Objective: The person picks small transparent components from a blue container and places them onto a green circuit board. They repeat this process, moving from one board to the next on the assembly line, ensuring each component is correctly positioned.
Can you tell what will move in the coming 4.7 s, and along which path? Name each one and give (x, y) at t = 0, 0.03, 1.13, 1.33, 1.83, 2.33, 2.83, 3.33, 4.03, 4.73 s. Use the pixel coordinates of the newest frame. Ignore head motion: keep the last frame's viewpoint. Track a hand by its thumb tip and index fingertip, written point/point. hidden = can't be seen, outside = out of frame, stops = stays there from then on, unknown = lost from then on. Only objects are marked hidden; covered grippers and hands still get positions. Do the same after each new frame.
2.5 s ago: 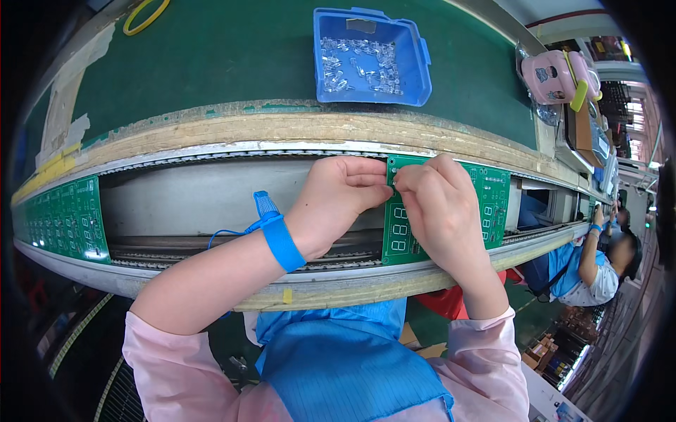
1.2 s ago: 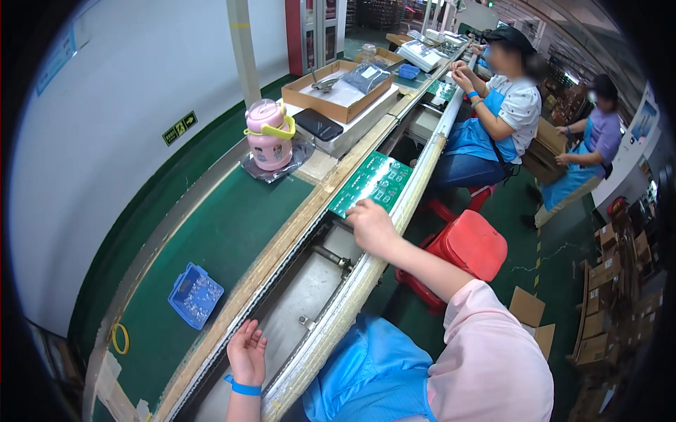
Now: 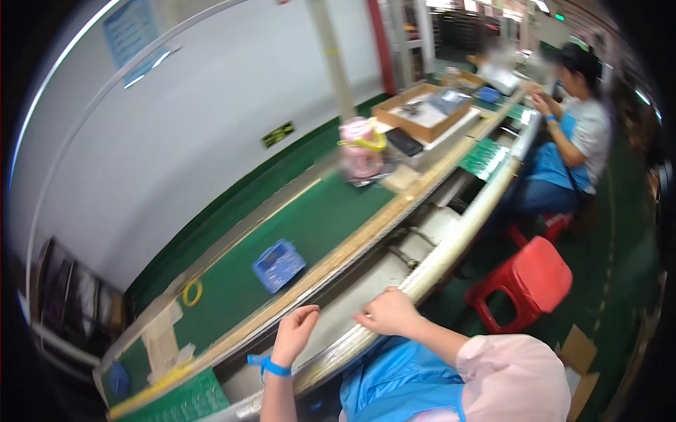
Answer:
blue plastic container: (279, 265) (279, 265) (272, 263) (277, 259) (274, 261) (275, 259) (273, 258) (268, 254) (263, 252) (272, 263)
left hand: (315, 316)/(315, 309) (300, 320)/(298, 313) (287, 278)/(283, 279) (275, 273)/(271, 263) (278, 275)/(271, 260) (277, 278)/(276, 275) (274, 276)/(270, 273) (282, 287)/(279, 280) (258, 275)/(257, 278) (268, 290)/(266, 292)
right hand: (358, 317)/(377, 318) (359, 317)/(376, 317) (293, 260)/(291, 257) (294, 261)/(288, 250) (291, 262)/(278, 250) (294, 269)/(292, 264) (292, 263)/(292, 258) (313, 250)/(313, 249) (286, 247)/(286, 244) (301, 259)/(302, 256)

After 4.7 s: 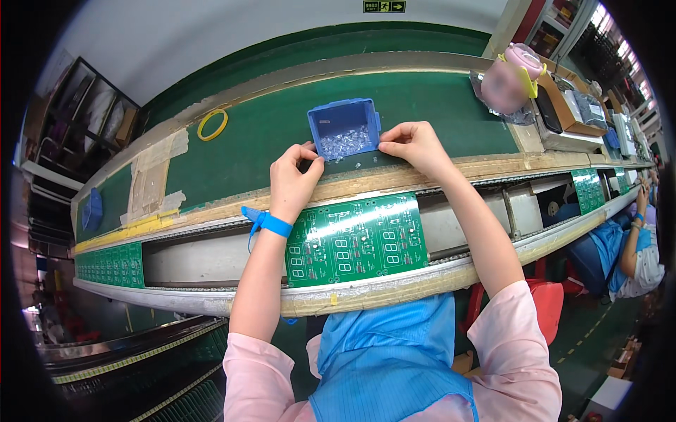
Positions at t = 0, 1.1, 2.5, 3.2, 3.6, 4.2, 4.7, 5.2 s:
blue plastic container: (344, 129) (340, 115) stops
small clear LED: hidden hidden (410, 208) (398, 209) (398, 209) (394, 205) (391, 208) hidden
small clear LED: hidden hidden (394, 209) (390, 207) (391, 207) (389, 201) (382, 206) (378, 208)
left hand: (319, 159)/(313, 160) (327, 156)/(328, 148) (379, 222)/(389, 210) (378, 216)/(385, 206) (377, 216)/(385, 207) (377, 210)/(384, 200) (374, 209)/(379, 198) (370, 213)/(378, 199)
right hand: (381, 144)/(382, 140) (385, 134)/(384, 133) (415, 209)/(411, 206) (407, 213)/(405, 204) (408, 211)/(405, 203) (407, 216)/(405, 207) (404, 214)/(403, 206) (364, 150)/(378, 136)

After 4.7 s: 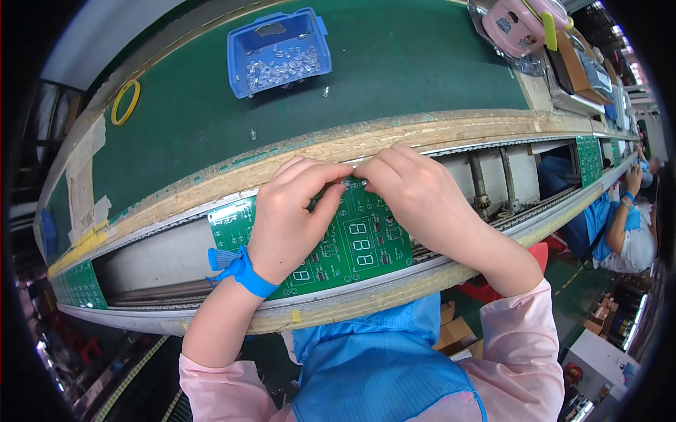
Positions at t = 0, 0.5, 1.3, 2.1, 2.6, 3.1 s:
left hand: (337, 186)/(344, 171) (332, 191)/(341, 171) (326, 190)/(334, 170) (300, 181)/(278, 122) (244, 134)/(244, 124) (257, 134)/(254, 130)
right hand: (381, 191)/(379, 181) (319, 98)/(338, 77) (306, 104)/(320, 90) (303, 118)/(286, 98) (318, 117)/(294, 99) (266, 142)/(266, 127)

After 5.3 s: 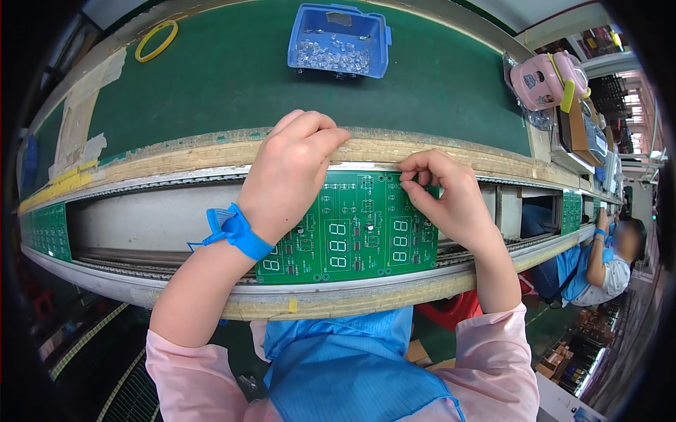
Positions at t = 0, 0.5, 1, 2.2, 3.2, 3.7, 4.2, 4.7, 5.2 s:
right hand: (412, 186)/(406, 168) (409, 183)/(411, 174) (408, 191)/(409, 178) (402, 131)/(398, 127) (411, 130)/(398, 125) (408, 131)/(395, 128) (405, 131)/(398, 124) (411, 131)/(399, 123) (426, 126)/(417, 117)

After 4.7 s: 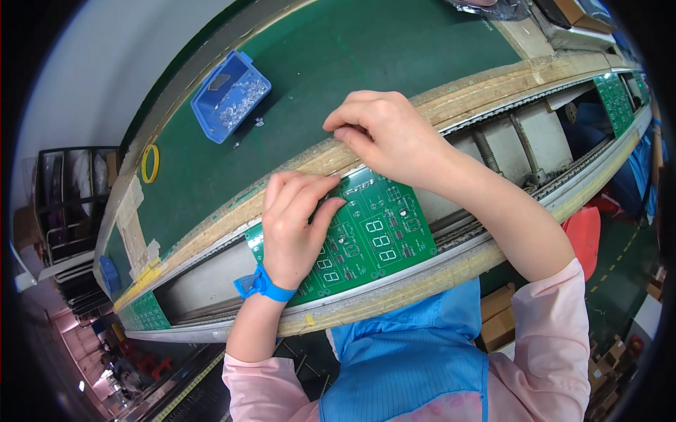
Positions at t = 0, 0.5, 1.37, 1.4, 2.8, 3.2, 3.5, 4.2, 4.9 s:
small clear LED: (236, 145) (240, 138) hidden hidden hidden hidden hidden (294, 196) (306, 206)
small clear LED: (259, 121) (259, 121) (259, 121) (259, 121) (259, 121) (259, 121) (275, 122) (317, 124) hidden
left hand: (335, 201)/(330, 178) (250, 159)/(247, 137) (255, 167)/(258, 152) (255, 167)/(258, 152) (259, 167)/(261, 148) (258, 165)/(258, 150) (253, 164)/(248, 155) (292, 204)/(296, 188) (302, 213)/(302, 198)
right hand: (343, 129)/(333, 127) (350, 117)/(342, 111) (369, 220)/(355, 214) (372, 217)/(358, 210) (373, 197)/(353, 188) (292, 144)/(277, 122) (303, 132)/(290, 124) (328, 124)/(322, 117) (324, 124)/(323, 120)

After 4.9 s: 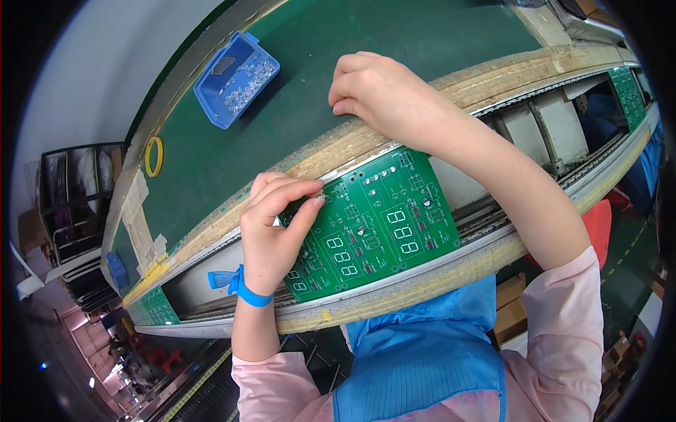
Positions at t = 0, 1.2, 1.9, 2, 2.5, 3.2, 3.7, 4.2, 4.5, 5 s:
small clear LED: hidden hidden (359, 65) (344, 92) (323, 196) (324, 196) (345, 183) (354, 182) (354, 184) (361, 183)
left hand: (317, 203)/(317, 187) (322, 206)/(324, 193) (309, 228)/(286, 157) (319, 224)/(287, 148) (335, 198)/(317, 172) (329, 203)/(321, 192) (338, 193)/(342, 181) (345, 190)/(348, 174) (349, 193)/(349, 179) (354, 193)/(353, 179)
right hand: (339, 108)/(338, 104) (354, 87)/(360, 83) (357, 71)/(357, 76) (349, 82)/(343, 98) (331, 184)/(332, 194) (342, 155)/(346, 153) (357, 126)/(354, 134) (364, 123)/(362, 127) (369, 132)/(361, 129) (377, 139)/(368, 138)

